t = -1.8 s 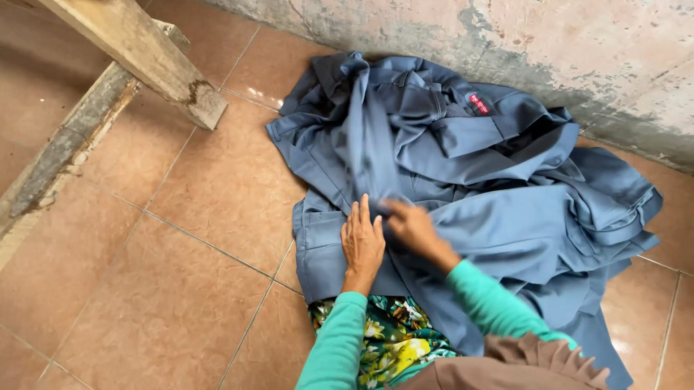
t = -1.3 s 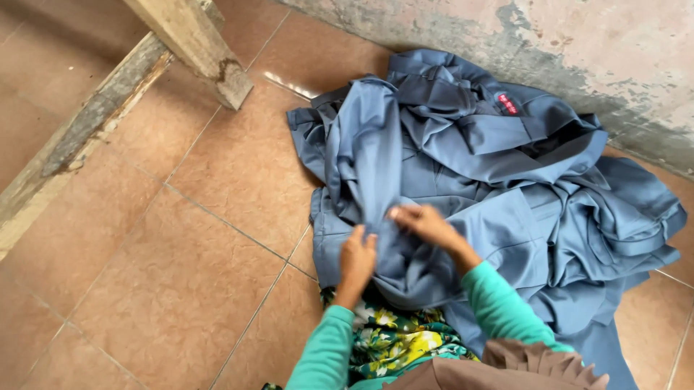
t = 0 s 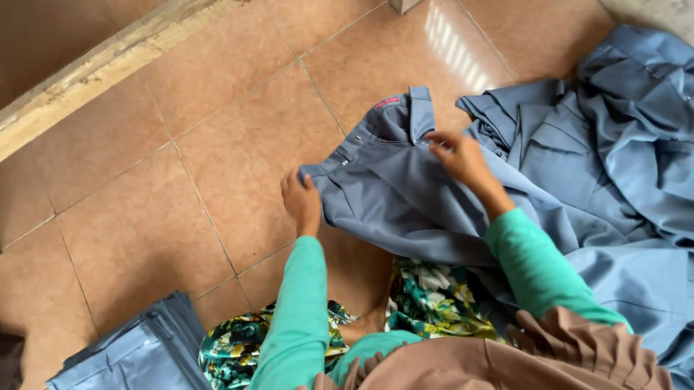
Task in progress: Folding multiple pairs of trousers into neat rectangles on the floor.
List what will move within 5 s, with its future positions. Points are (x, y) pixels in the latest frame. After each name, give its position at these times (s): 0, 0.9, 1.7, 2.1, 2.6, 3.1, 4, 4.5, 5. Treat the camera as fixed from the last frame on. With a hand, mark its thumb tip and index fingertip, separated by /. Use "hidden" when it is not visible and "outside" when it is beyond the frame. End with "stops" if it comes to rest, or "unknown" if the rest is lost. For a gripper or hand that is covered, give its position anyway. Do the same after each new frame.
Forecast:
blue-grey trousers: (434, 195) (414, 188) (366, 223) (373, 236) (318, 271) (326, 255) (309, 176) (322, 208) (312, 237)
left hand: (306, 177)/(297, 167) (335, 145)/(332, 146) (266, 175)/(254, 183) (217, 182)/(211, 177) (155, 202)/(147, 193) (143, 222)/(133, 216) (140, 214)/(133, 217) (276, 254)/(313, 261) (209, 258)/(218, 261)
right hand: (430, 148)/(424, 136) (418, 112)/(431, 111) (282, 208)/(267, 198) (400, 197)/(404, 198) (372, 265)/(326, 270) (302, 255)/(308, 253) (365, 187)/(368, 182) (328, 231)/(334, 230) (338, 249)/(338, 247)

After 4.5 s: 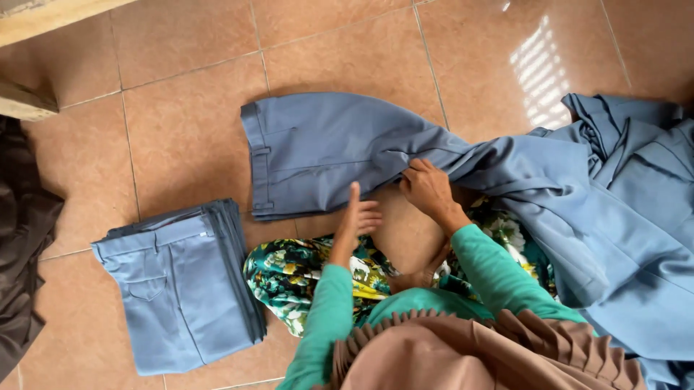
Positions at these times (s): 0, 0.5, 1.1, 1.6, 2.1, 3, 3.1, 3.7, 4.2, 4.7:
blue-grey trousers: (418, 152) (393, 178) (322, 176) (291, 153) (304, 153) (304, 160) (308, 163) (313, 169) (327, 159) (328, 157)
left hand: (354, 185)/(376, 205) (273, 174)/(277, 181) (220, 181)/(221, 192) (179, 170)/(169, 177) (192, 210)/(196, 214) (192, 208)/(205, 210) (186, 209)/(199, 211) (230, 194)/(235, 208) (289, 201)/(285, 209) (331, 205)/(323, 190)
right hand: (403, 180)/(409, 180) (408, 200)/(411, 197) (419, 194)/(410, 192) (438, 151)/(446, 137) (458, 157)/(451, 149) (405, 154)/(405, 154) (404, 195)/(406, 195) (426, 176)/(438, 174) (464, 146)/(472, 139) (454, 136)/(465, 123)

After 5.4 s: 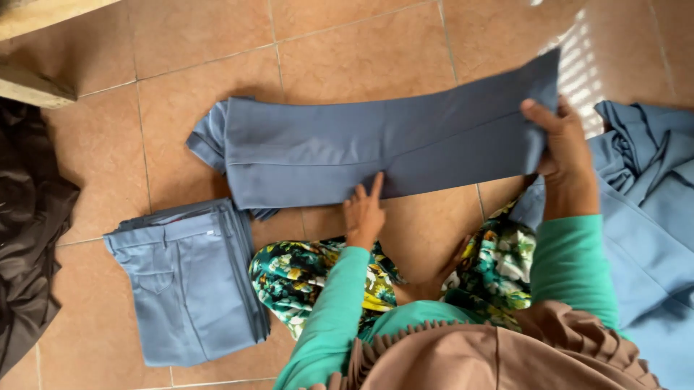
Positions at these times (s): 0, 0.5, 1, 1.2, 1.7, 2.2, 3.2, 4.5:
blue-grey trousers: (374, 146) (448, 137) (380, 145) (377, 145) (403, 154) (400, 170) (371, 188) (386, 206)
left hand: (382, 211)/(380, 174) (488, 209)/(511, 182) (378, 160)/(367, 160) (376, 165)/(364, 145) (401, 207)/(408, 182) (342, 187)/(341, 195) (343, 227)/(345, 222) (370, 230)/(356, 222)
right hand: (523, 105)/(534, 92) (615, 36)/(631, 8) (465, 129)/(476, 111) (502, 154)/(522, 139) (525, 153)/(520, 128) (384, 191)/(387, 163) (430, 237)/(415, 203) (443, 173)/(438, 179)

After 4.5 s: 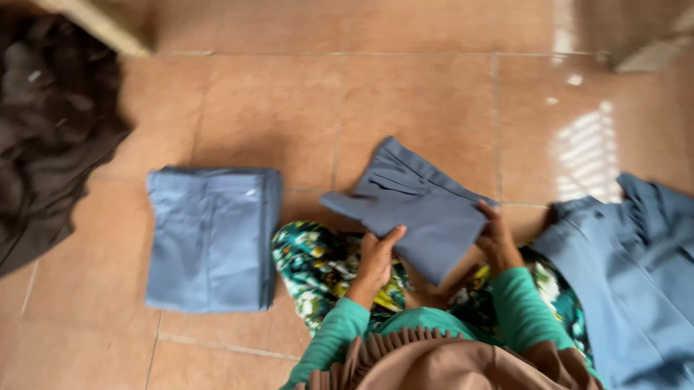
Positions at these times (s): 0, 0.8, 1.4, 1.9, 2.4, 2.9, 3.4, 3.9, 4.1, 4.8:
blue-grey trousers: (418, 211) (205, 240) (217, 241) (205, 240) stops
left hand: (405, 224)/(389, 218) (199, 299)/(182, 301) (219, 300)/(193, 319) (231, 244)/(193, 242) (320, 185)/(292, 168) (414, 180)/(400, 152) (587, 258)/(603, 228) (659, 331)/(678, 307) (662, 305)/(670, 285) (678, 293)/(664, 255)
right hand: (474, 197)/(466, 203) (251, 191)/(264, 167) (266, 188)/(274, 162) (250, 209)/(230, 187) (341, 177)/(342, 148) (438, 181)/(453, 154) (611, 257)/(657, 248) outside outside outside

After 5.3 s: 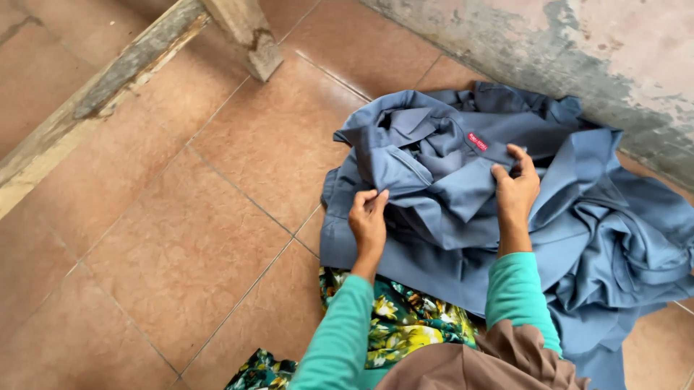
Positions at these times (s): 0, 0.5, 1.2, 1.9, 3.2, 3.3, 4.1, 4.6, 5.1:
blue-grey trousers: (488, 179) (430, 169) (356, 180) (269, 219) (174, 346) (156, 356) (153, 346) (173, 331) (165, 339)
left hand: (384, 193)/(376, 193) (327, 176)/(313, 198) (247, 216)/(261, 221) (148, 342)/(172, 335) (91, 389)/outside outside outside (229, 355)/(226, 344) (215, 365)/(213, 364)
right hand: (496, 168)/(510, 147) (424, 145)/(409, 143) (257, 253)/(258, 240) (299, 269)/(298, 270) (285, 264)/(286, 265) (287, 252)/(288, 254) (322, 269)/(311, 260) (316, 241)/(326, 218) (317, 244)/(323, 229)

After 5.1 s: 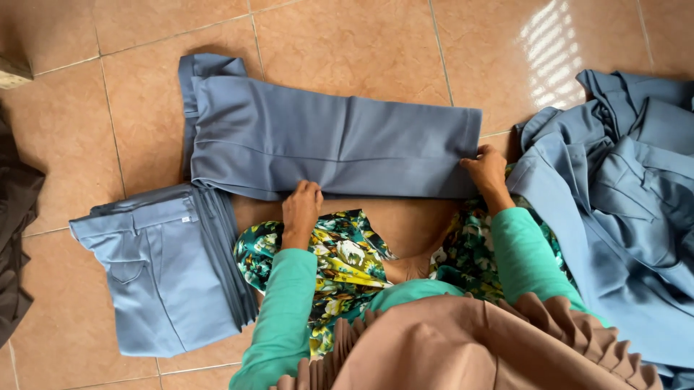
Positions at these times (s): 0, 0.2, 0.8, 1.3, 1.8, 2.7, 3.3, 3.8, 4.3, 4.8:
blue-grey trousers: (327, 144) (325, 149) (359, 137) (395, 122) (349, 124) (403, 142) (379, 148) (378, 161) (316, 152) (368, 152)
left hand: (319, 193)/(316, 192) (321, 203)/(321, 199) (358, 194)/(374, 163) (453, 170)/(457, 147) (354, 149)/(347, 141) (431, 179)/(435, 176) (326, 179)/(306, 166) (348, 194)/(324, 198) (344, 138)/(313, 123) (367, 191)/(367, 201)
right hand: (463, 161)/(475, 152) (453, 165)/(476, 155) (510, 119)/(523, 99) (508, 59)/(545, 15) (466, 137)/(481, 119) (451, 119)/(460, 91) (397, 219)/(405, 177) (413, 225)/(410, 182) (378, 211)/(376, 201) (398, 204)/(395, 201)

